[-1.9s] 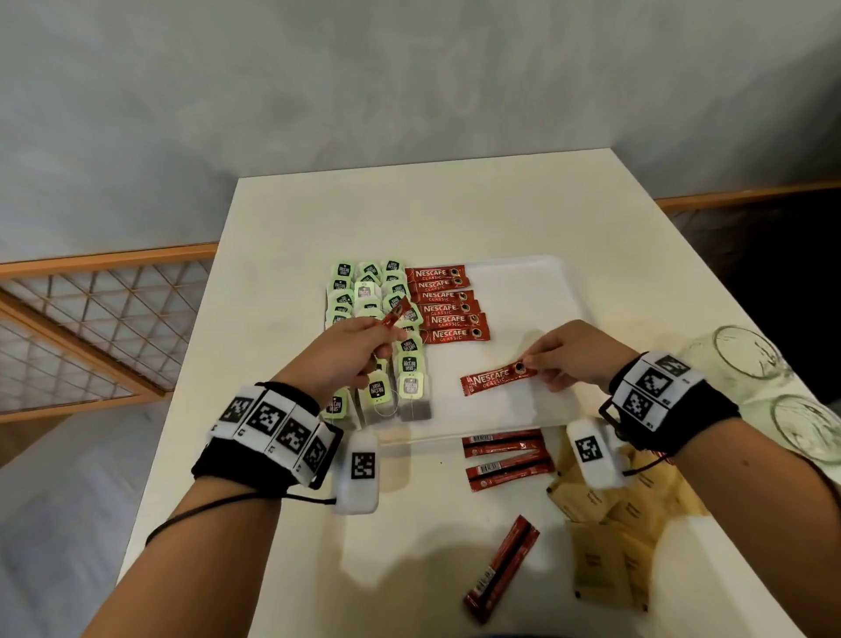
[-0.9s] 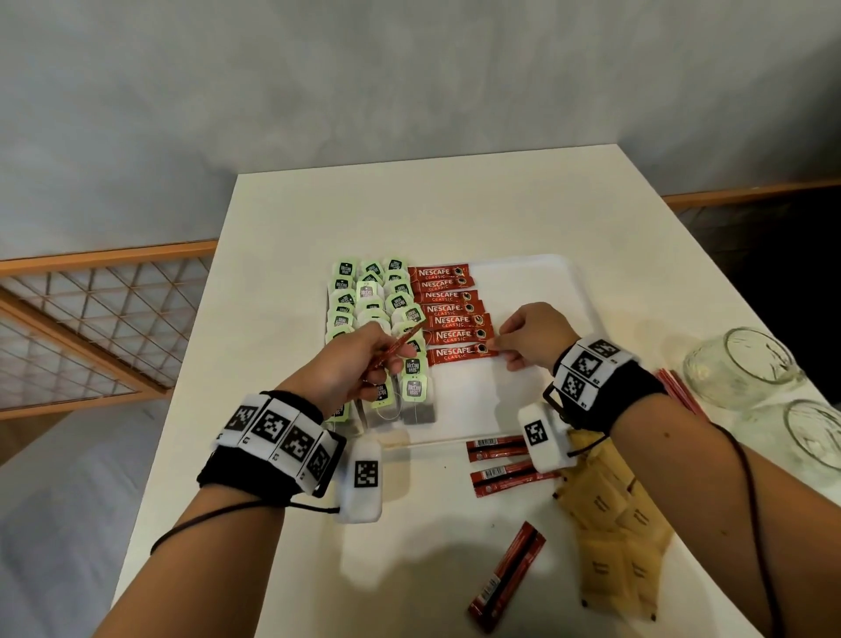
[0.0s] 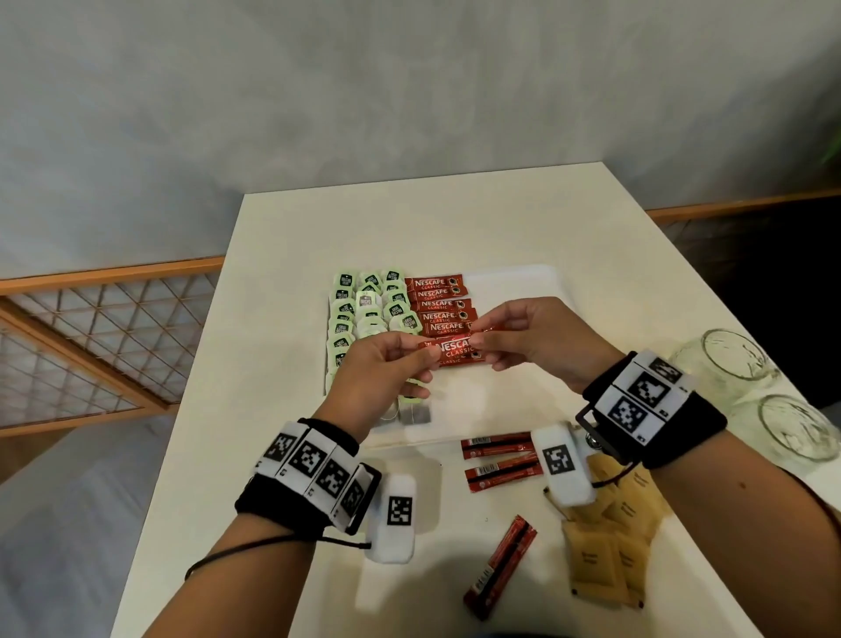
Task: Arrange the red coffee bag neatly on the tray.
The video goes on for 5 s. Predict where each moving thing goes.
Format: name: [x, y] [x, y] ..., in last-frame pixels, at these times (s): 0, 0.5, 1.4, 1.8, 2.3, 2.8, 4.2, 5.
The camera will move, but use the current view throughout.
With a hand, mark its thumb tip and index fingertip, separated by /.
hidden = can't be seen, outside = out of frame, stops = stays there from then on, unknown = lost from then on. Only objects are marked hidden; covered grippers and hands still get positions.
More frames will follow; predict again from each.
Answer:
red Nescafe sachet: [455, 347] [484, 379] [460, 371] stops
red Nescafe sachet: [505, 472] [505, 472] [505, 472] [505, 472] [521, 531] hidden [472, 392] [471, 393]
red Nescafe sachet: [499, 445] [499, 445] [499, 445] [494, 450] [513, 483] [524, 493] [443, 362] [393, 326]
red Nescafe sachet: [499, 567] [499, 567] [499, 567] [502, 569] [521, 502] [529, 505] [436, 355] [380, 323]
left hand: [433, 352]/[432, 350] [377, 322]/[390, 314] [409, 353]/[413, 352] [531, 595]/[480, 527] [518, 552]/[496, 466] [503, 480]/[490, 462] [463, 379]/[456, 373] [392, 335]/[403, 350]
right hand: [474, 342]/[474, 331] [512, 367]/[512, 370] [486, 373]/[501, 370] [508, 467]/[501, 452] [536, 510]/[517, 465] [521, 484]/[509, 472] [487, 384]/[475, 376] [488, 384]/[504, 376]

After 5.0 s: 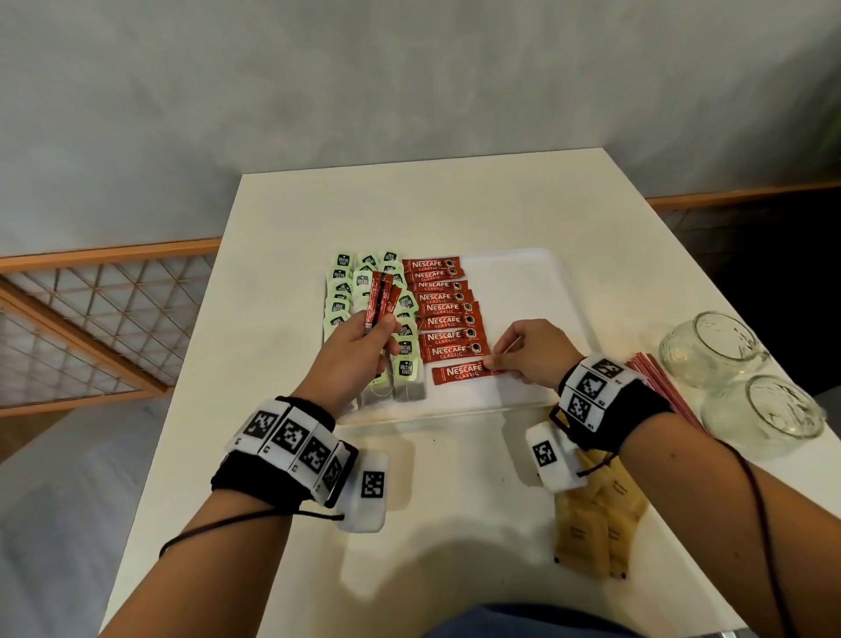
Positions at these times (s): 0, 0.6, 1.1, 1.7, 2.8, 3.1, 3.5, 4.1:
red Nescafe sachet: [389, 303] [424, 334] [450, 340] [457, 377] [462, 383] stops
red Nescafe sachet: [376, 300] [416, 336] [437, 341] [416, 352] [400, 344] [442, 357] [460, 359] [491, 400]
left hand: [387, 311]/[398, 327] [424, 367]/[430, 361] [435, 355]/[430, 327] [444, 365]/[440, 379] [401, 359]/[408, 357] [437, 368]/[448, 348] [432, 360]/[433, 363] [411, 358]/[407, 364]
right hand: [482, 363]/[498, 355] [471, 301]/[474, 321] [461, 323]/[465, 336] [477, 359]/[479, 350] [490, 370]/[507, 366] [459, 356]/[458, 356] [486, 353]/[481, 344] [522, 384]/[520, 393]

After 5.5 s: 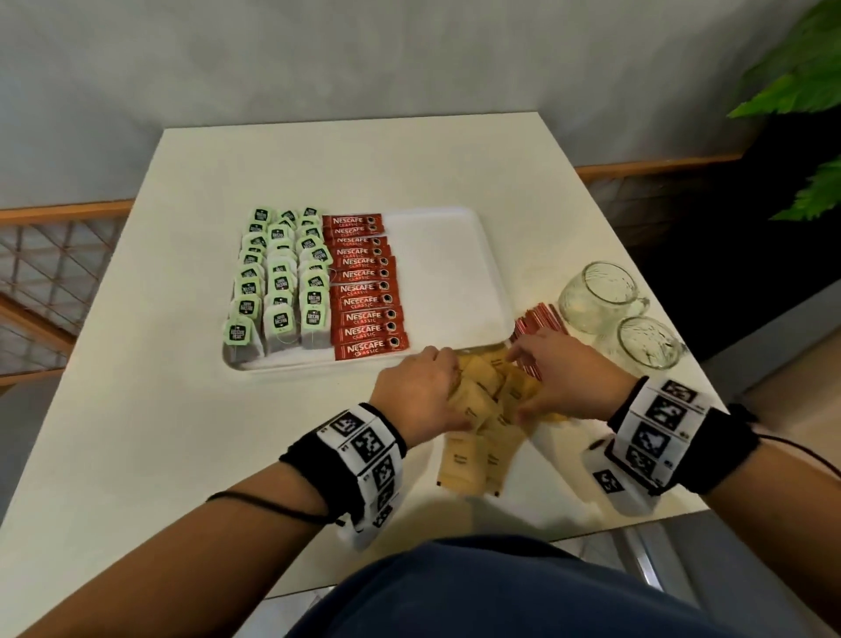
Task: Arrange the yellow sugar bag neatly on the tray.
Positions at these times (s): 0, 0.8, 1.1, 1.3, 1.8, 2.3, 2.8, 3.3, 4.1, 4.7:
yellow sugar packet: hidden hidden hidden hidden [480, 372] [449, 259] [414, 236] [404, 231] hidden hidden
yellow sugar packet: hidden [504, 388] [454, 392] [450, 382] [423, 349] [345, 230] [340, 212] [343, 209] [395, 212] [391, 227]
yellow sugar packet: hidden hidden hidden hidden hidden hidden hidden hidden [347, 250] [354, 231]
yellow sugar packet: hidden [438, 371] [430, 369] [425, 368] [399, 340] [317, 225] [314, 206] [317, 206] [332, 227] [340, 210]
left hand: [478, 419]/[456, 367] [441, 385]/[436, 370] [466, 373]/[469, 372] [451, 397]/[451, 371] [421, 365]/[418, 339] [343, 244]/[338, 222] [338, 225]/[333, 209] [341, 222]/[335, 210] [355, 229]/[350, 225] [375, 215]/[365, 208]
right hand: [513, 423]/[505, 363] [511, 380]/[513, 369] [462, 382]/[462, 362] [468, 371]/[469, 347] [476, 395]/[483, 365] [451, 255]/[448, 250] [407, 233]/[420, 222] [406, 233]/[421, 233] [408, 201]/[407, 207] [393, 209]/[392, 213]

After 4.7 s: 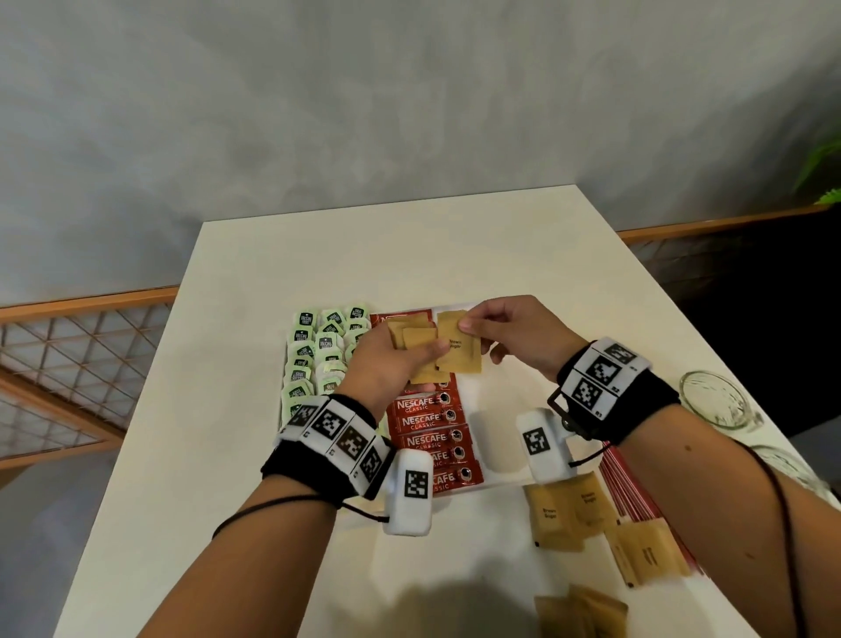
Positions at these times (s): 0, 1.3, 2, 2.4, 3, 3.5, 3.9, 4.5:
yellow sugar packet: [459, 342] [484, 322] stops
yellow sugar packet: [423, 354] [426, 342] [449, 340] [473, 349] [466, 350] stops
yellow sugar packet: hidden [391, 335] [398, 335] [380, 336] [401, 351] [437, 358] [504, 320] [497, 345]
yellow sugar packet: [405, 329] [381, 330] [387, 327] [369, 325] [382, 343] [405, 356] [397, 347] [404, 353]
left hand: [446, 336]/[431, 323] [421, 347]/[407, 323] [424, 343]/[416, 327] [397, 331]/[389, 323] [406, 363]/[408, 336] [437, 371]/[433, 348] [408, 343]/[413, 335] [414, 359]/[418, 341]
right hand: [462, 323]/[460, 327] [480, 301]/[490, 317] [462, 335]/[465, 339] [483, 346]/[487, 346] [476, 331]/[482, 338] [449, 345]/[449, 335] [515, 319]/[513, 319] [509, 338]/[508, 351]

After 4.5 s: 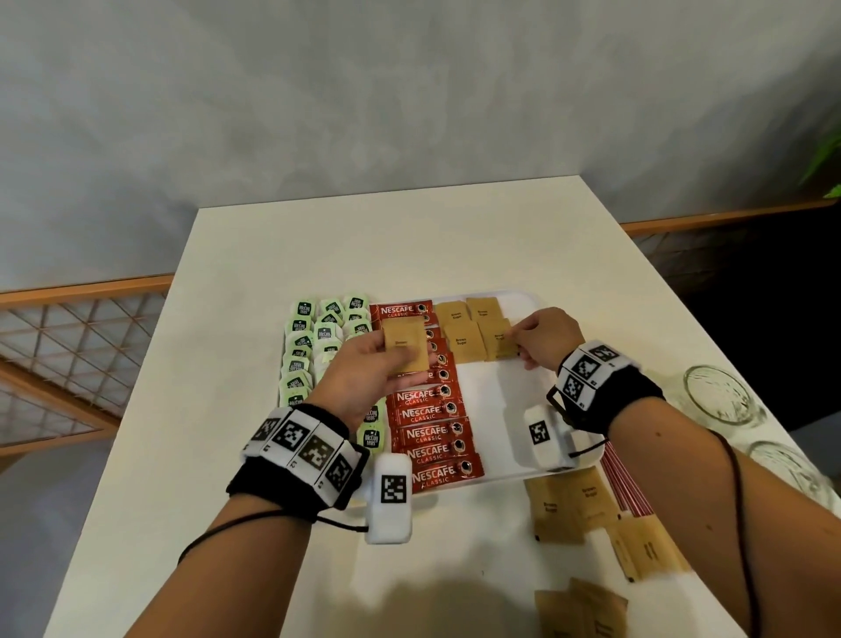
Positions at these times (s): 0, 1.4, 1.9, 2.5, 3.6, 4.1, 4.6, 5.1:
yellow sugar packet: [405, 345] [479, 371] stops
yellow sugar packet: [590, 496] [590, 496] [590, 496] [590, 496] [590, 496] [590, 496] [569, 506] [547, 517]
yellow sugar packet: [648, 547] [648, 547] [648, 547] [666, 566] [705, 637] [676, 621] [590, 572] [524, 535]
bunch of yellow sugar packets: [581, 610] [581, 610] [581, 610] [582, 625] [560, 575] [558, 550] [535, 545] [507, 537]
left hand: [415, 351]/[419, 333] [413, 335]/[422, 328] [419, 343]/[426, 336] outside/[577, 585] [587, 633]/[561, 563] [589, 579]/[565, 523] [559, 507]/[569, 516] [532, 545]/[510, 511]
right hand: [511, 331]/[510, 343] [487, 372]/[498, 382] [483, 365]/[500, 371] [642, 566]/[624, 518] [664, 626]/[623, 559] [663, 620]/[634, 573] [574, 556]/[583, 541] [549, 543]/[551, 494]

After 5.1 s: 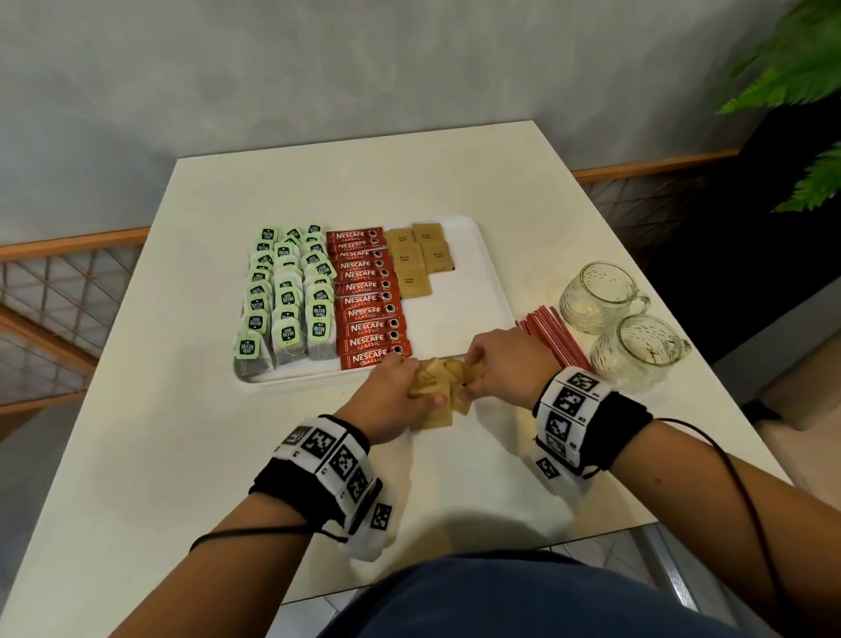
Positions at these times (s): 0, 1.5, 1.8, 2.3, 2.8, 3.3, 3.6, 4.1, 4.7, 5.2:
yellow sugar packet: [461, 384] [471, 343] [454, 278] [441, 272] [433, 265] stops
yellow sugar packet: hidden hidden hidden hidden [384, 291] [420, 294] [412, 292] stops
yellow sugar packet: [431, 385] [380, 299] [353, 274] [351, 276] [366, 275] [348, 280] [343, 281] [361, 288] [433, 291] [452, 297]
bunch of yellow sugar packets: [431, 405] [394, 333] [375, 311] [376, 311] [385, 316] [372, 320] [369, 320] [380, 329] stops
left hand: [442, 398]/[430, 380] [397, 327]/[388, 297] [370, 299]/[362, 277] [365, 298]/[360, 279] [381, 297]/[374, 280] [365, 300]/[360, 287] [359, 300]/[354, 286] [372, 307]/[369, 296] [383, 312]/[382, 300] [372, 301]/[372, 296]
right hand: [457, 398]/[465, 367] [473, 341]/[471, 334] [461, 276]/[459, 277] [450, 272]/[449, 276] [398, 291]/[402, 297] [435, 300]/[439, 299] [425, 299]/[435, 298] [424, 288]/[442, 283] [439, 292]/[446, 289] [459, 300]/[466, 309]

